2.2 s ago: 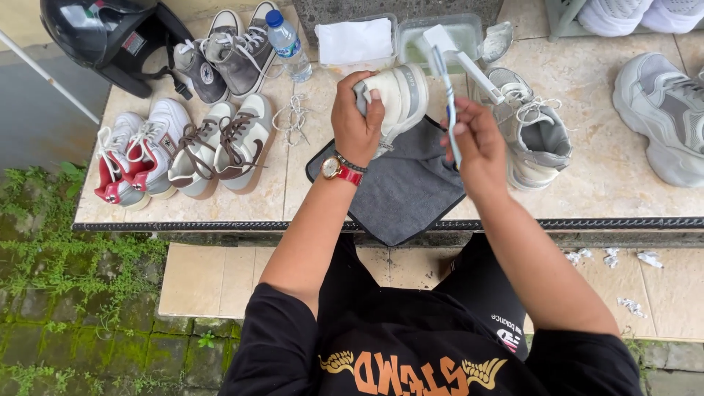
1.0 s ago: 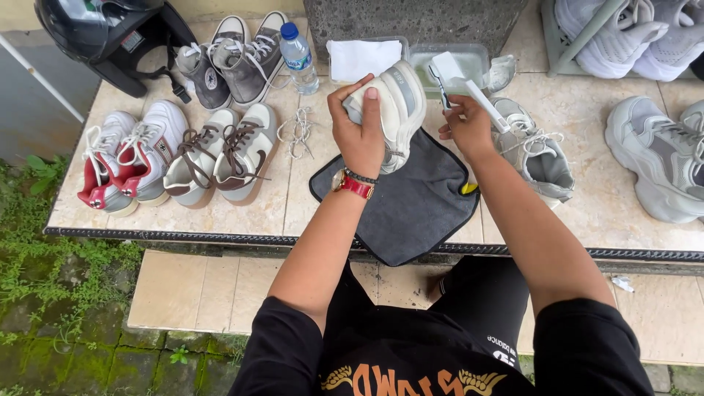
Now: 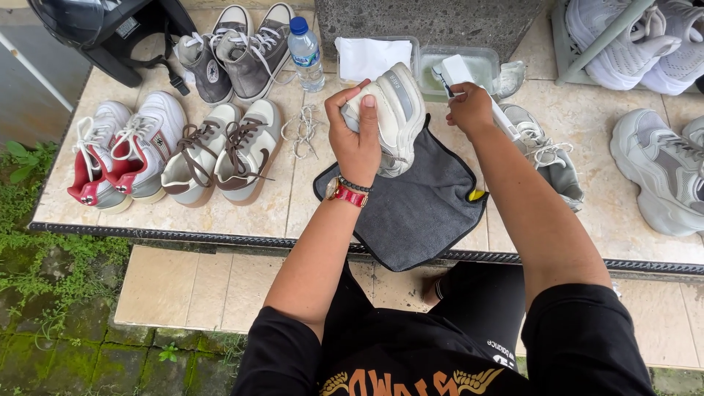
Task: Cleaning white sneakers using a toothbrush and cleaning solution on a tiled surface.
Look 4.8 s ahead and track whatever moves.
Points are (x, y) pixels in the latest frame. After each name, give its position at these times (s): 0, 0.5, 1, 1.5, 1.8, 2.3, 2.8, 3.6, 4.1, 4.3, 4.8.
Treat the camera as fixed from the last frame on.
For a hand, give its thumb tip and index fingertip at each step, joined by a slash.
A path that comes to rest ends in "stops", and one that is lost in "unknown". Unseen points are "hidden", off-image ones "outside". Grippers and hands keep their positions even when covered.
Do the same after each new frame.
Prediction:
white and grey sneaker: (393, 116) (392, 121) (398, 122) (417, 127) (408, 122) (415, 124) (418, 124) (400, 121) (416, 135) stops
blue and white toothbrush: (448, 90) (452, 93) (452, 134) (451, 140) (444, 150) (453, 142) (451, 125) (426, 156) (435, 158) (441, 133) (453, 130)
left hand: (365, 97)/(356, 91) (367, 102)/(356, 98) (391, 104)/(370, 91) (434, 137)/(398, 106) (419, 124)/(385, 101) (424, 126)/(393, 105) (427, 123)/(397, 102) (400, 108)/(370, 95) (419, 113)/(389, 99) (417, 110)/(388, 96) (425, 117)/(396, 99)
right hand: (454, 102)/(454, 91) (457, 114)/(456, 102) (458, 154)/(451, 144) (457, 164)/(455, 148) (453, 169)/(450, 155) (461, 163)/(459, 148) (457, 149)/(455, 134) (433, 172)/(429, 164) (442, 178)/(437, 169) (449, 159)/(445, 150) (464, 155)/(460, 143)

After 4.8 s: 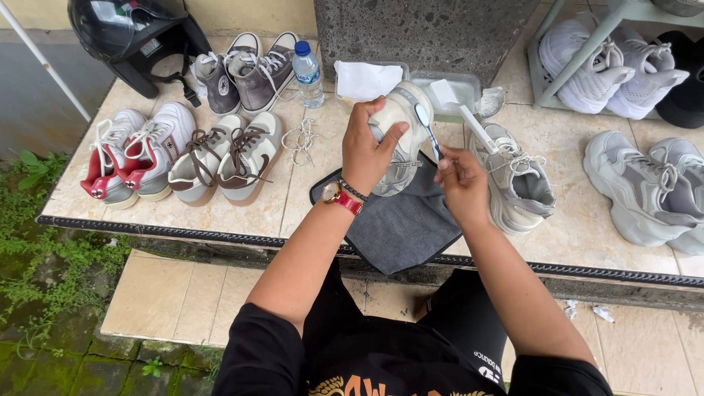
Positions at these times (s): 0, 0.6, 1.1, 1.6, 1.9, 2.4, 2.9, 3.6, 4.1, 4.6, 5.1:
white and grey sneaker: (400, 135) (400, 137) (411, 136) (396, 135) (388, 132) (388, 133) (389, 130) (383, 129) (390, 133) (382, 131) (377, 130)
blue and white toothbrush: (433, 140) (438, 145) (441, 133) (423, 143) (411, 171) (413, 164) (409, 156) (409, 175) (412, 166) (407, 167) (405, 171)
left hand: (406, 123)/(381, 108) (404, 124)/(381, 109) (416, 125)/(393, 110) (392, 111)/(369, 101) (383, 105)/(361, 96) (382, 102)/(359, 95) (383, 103)/(360, 94) (376, 101)/(353, 92) (385, 104)/(363, 93) (375, 101)/(353, 92) (367, 100)/(347, 91)
right hand: (444, 162)/(441, 152) (452, 167)/(448, 156) (459, 159)/(453, 148) (430, 164)/(426, 153) (418, 183)/(413, 175) (420, 178)/(415, 171) (418, 172)/(414, 166) (417, 189)/(412, 184) (418, 180)/(415, 177) (412, 180)/(410, 180) (411, 182)/(409, 182)

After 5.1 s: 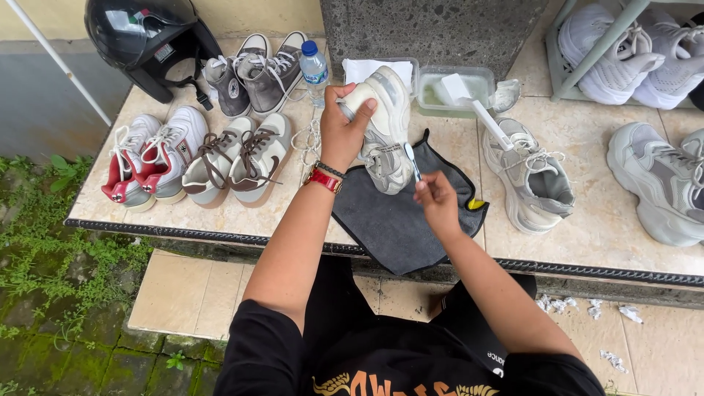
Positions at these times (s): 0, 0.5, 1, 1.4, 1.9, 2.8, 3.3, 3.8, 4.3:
white and grey sneaker: (384, 129) (382, 129) (382, 130) (384, 129) (390, 131) (391, 132) (396, 131) (402, 133) (402, 134)
blue and white toothbrush: (415, 169) (414, 167) (418, 157) (416, 165) (421, 158) (425, 142) (433, 129) (440, 121) (439, 121)
left hand: (373, 99)/(352, 91) (369, 99)/(347, 92) (369, 100)/(348, 92) (372, 100)/(350, 91) (380, 103)/(358, 94) (381, 107)/(361, 98) (389, 108)/(368, 99) (399, 109)/(376, 100) (401, 110)/(378, 100)
right hand: (421, 180)/(419, 180) (419, 179)/(416, 179) (423, 171)/(421, 172) (422, 178)/(419, 180) (424, 170)/(422, 172) (429, 161)/(426, 162) (438, 152)/(435, 154) (449, 146)/(445, 146) (449, 143)/(448, 144)

